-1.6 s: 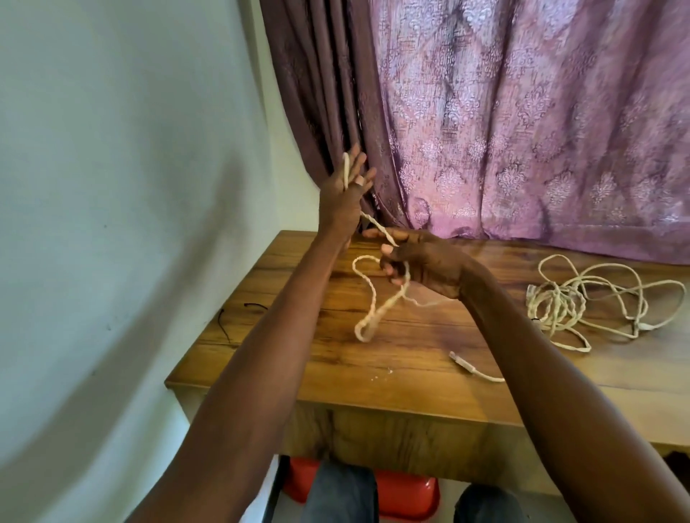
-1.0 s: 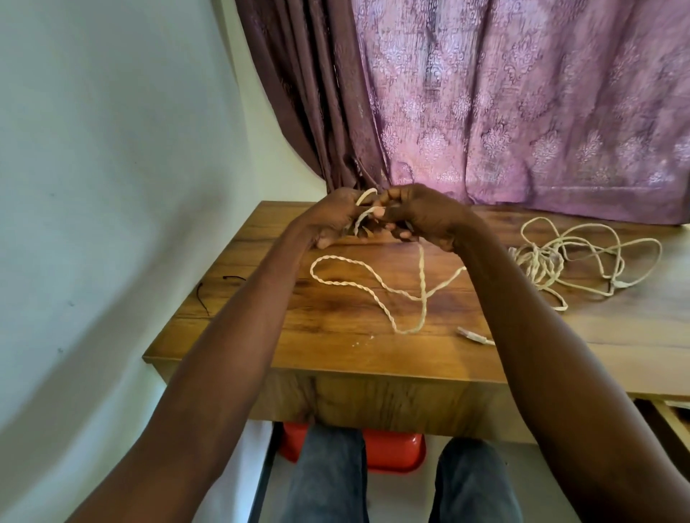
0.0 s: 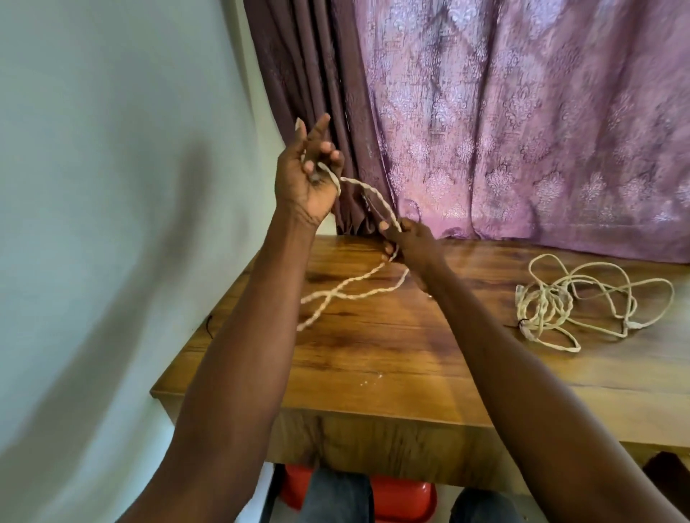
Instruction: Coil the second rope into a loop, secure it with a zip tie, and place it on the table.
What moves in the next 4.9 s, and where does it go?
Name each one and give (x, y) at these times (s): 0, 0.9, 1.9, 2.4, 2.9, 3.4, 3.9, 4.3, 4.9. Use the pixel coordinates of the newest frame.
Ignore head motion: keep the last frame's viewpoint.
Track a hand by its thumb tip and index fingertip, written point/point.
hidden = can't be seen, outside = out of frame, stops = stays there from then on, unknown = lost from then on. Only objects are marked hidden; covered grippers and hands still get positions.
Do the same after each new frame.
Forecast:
cream twisted cable: (372, 232) (398, 252) (331, 183) (337, 188) (383, 207) (387, 197) (340, 195) (360, 231) (366, 227)
left hand: (309, 126)/(335, 125) (380, 204)/(387, 202) (323, 123)/(326, 115) (361, 174)/(343, 145) (399, 167)/(411, 203) (391, 154)/(421, 161) (362, 187)/(352, 170) (379, 222)/(379, 239) (374, 210)/(387, 219)
right hand: (382, 229)/(383, 236) (370, 228)/(371, 235) (355, 253)/(364, 252) (384, 208)/(371, 223) (400, 182)/(404, 183) (392, 220)/(393, 235) (360, 278)/(368, 279) (373, 229)/(387, 233) (381, 229)/(379, 236)

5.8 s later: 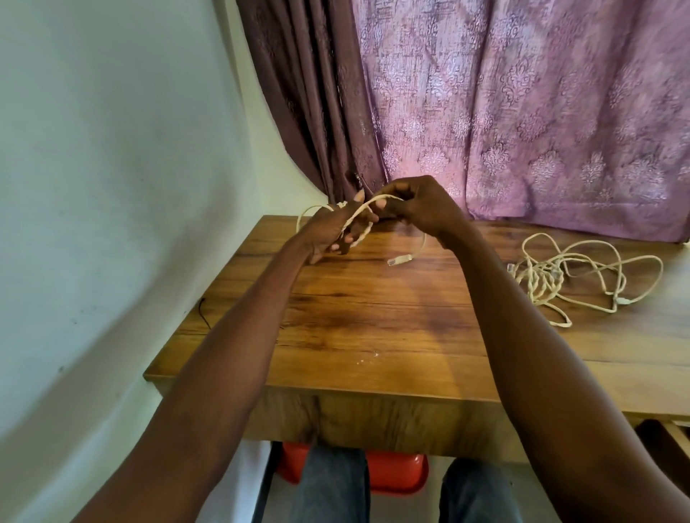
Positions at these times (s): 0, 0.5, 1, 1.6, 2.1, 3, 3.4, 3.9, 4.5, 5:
cream twisted cable: (350, 221) (364, 248) (364, 248) (368, 239) (365, 216) (357, 219) (368, 221) (364, 232) (358, 224) (356, 252)
left hand: (362, 192)/(375, 220) (376, 254)/(387, 254) (381, 246)/(401, 254) (363, 234)/(366, 223) (350, 209)/(355, 193) (340, 210)/(346, 203) (358, 213)/(355, 207) (369, 226)/(345, 183) (360, 203)/(358, 215) (374, 220)/(366, 239)
right hand: (378, 203)/(373, 202) (379, 258)/(344, 227) (374, 250)/(334, 221) (371, 227)/(367, 218) (383, 192)/(377, 197) (381, 194)/(366, 209) (371, 225)/(369, 216) (372, 228)/(367, 223) (370, 238)/(365, 223) (365, 239)/(362, 247)

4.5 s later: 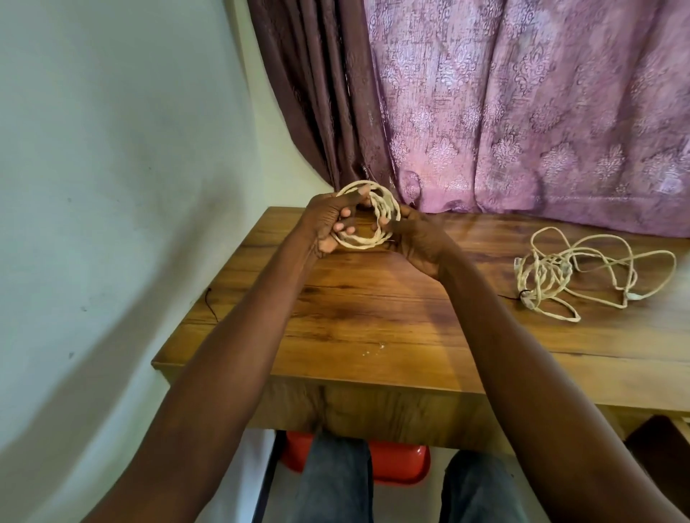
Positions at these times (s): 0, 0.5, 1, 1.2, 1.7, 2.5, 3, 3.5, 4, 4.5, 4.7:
cream twisted cable: (365, 215) (363, 243) (367, 246) (363, 244) (350, 266) (345, 260) (349, 245) (353, 253) (344, 238) (350, 231) (352, 229)
left hand: (369, 193)/(366, 206) (382, 210)/(374, 230) (363, 197)/(358, 229) (345, 192)/(350, 227) (349, 236)/(352, 249) (355, 230)/(349, 247) (346, 219)/(342, 235) (353, 232)/(343, 242) (342, 212)/(332, 224) (341, 207)/(341, 219) (339, 210)/(344, 217)
right hand: (377, 229)/(373, 215) (372, 230)/(369, 238) (365, 253)/(361, 235) (368, 231)/(363, 228) (356, 251)/(351, 248) (360, 245)/(350, 239) (378, 225)/(372, 235) (380, 210)/(371, 221) (411, 239)/(402, 223) (360, 222)/(356, 229) (346, 222)/(356, 227)

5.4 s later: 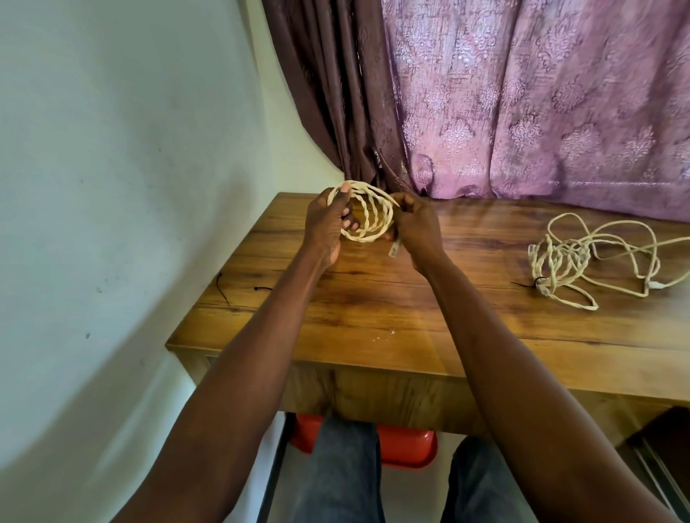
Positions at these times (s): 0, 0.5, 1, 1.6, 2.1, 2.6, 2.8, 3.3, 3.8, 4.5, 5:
cream twisted cable: (362, 211) (362, 206) (374, 212) (378, 215) (373, 220) (348, 228) (315, 243) (246, 249) (269, 243) (366, 222) (375, 222)
black zip tie: (265, 288) (265, 288) (265, 288) (265, 288) (265, 288) (265, 288) (265, 288) (258, 291) (324, 243) (374, 211) (374, 234)
left hand: (350, 187)/(350, 199) (353, 188)/(353, 192) (379, 213)/(374, 200) (364, 193)/(370, 200) (382, 210)/(383, 210) (344, 185)/(346, 218) (317, 220)/(316, 233) (235, 221)/(237, 237) (246, 211)/(258, 236) (352, 203)/(353, 207) (355, 195)/(361, 207)
right hand: (390, 209)/(382, 206) (382, 191)/(364, 204) (385, 219)/(385, 208) (394, 221)/(391, 210) (388, 212)/(388, 209) (355, 224)/(353, 231) (322, 238)/(319, 241) (271, 285)/(279, 285) (337, 239)/(328, 239) (377, 238)/(372, 237) (381, 232)/(379, 244)

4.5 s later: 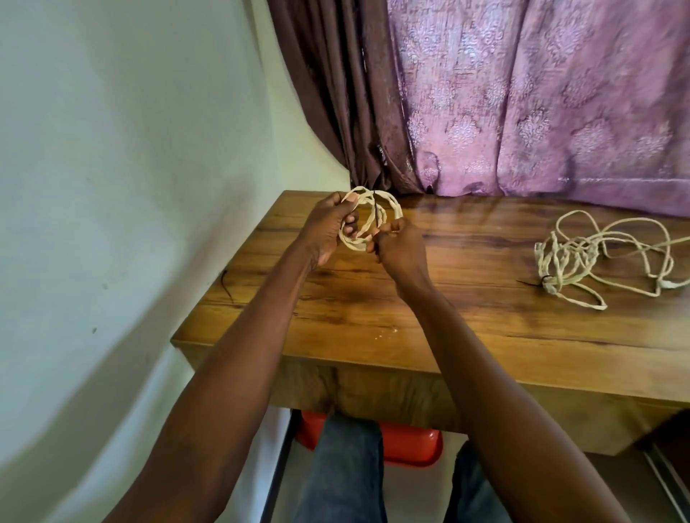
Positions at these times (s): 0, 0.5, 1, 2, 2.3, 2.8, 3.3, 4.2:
cream twisted cable: (369, 219) (378, 219) (389, 230) (379, 228) (379, 232) (388, 222) (389, 237) (387, 243)
black zip tie: (375, 208) (376, 231) (370, 224) (359, 211) (363, 218) (370, 209) (388, 209) (396, 215)
left hand: (355, 200)/(356, 205) (358, 192)/(364, 204) (376, 202)/(372, 210) (373, 220)/(374, 225) (376, 223)/(377, 222) (381, 216)/(381, 215) (386, 218)/(393, 213) (388, 225)/(382, 220)
right hand: (380, 235)/(375, 234) (384, 230)/(382, 241) (386, 230)/(378, 228) (376, 230)/(376, 227) (377, 235)/(374, 231) (390, 218)/(392, 221) (394, 215)/(385, 214) (401, 226)/(400, 219)

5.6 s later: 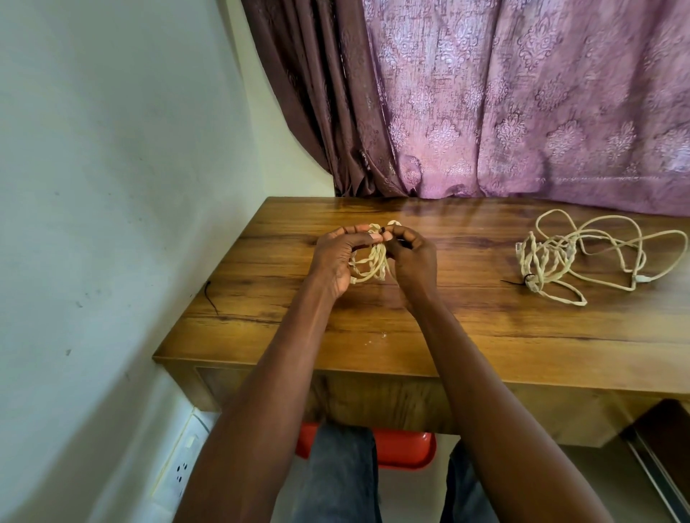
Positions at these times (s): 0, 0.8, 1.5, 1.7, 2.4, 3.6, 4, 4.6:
black zip tie: (383, 230) (381, 231) (378, 233) (377, 235) (381, 238) (374, 242) (381, 237) (381, 238)
right hand: (387, 236)/(382, 231) (384, 239)/(379, 235) (381, 243)/(376, 238) (384, 238)/(374, 243) (387, 243)/(383, 244) stops

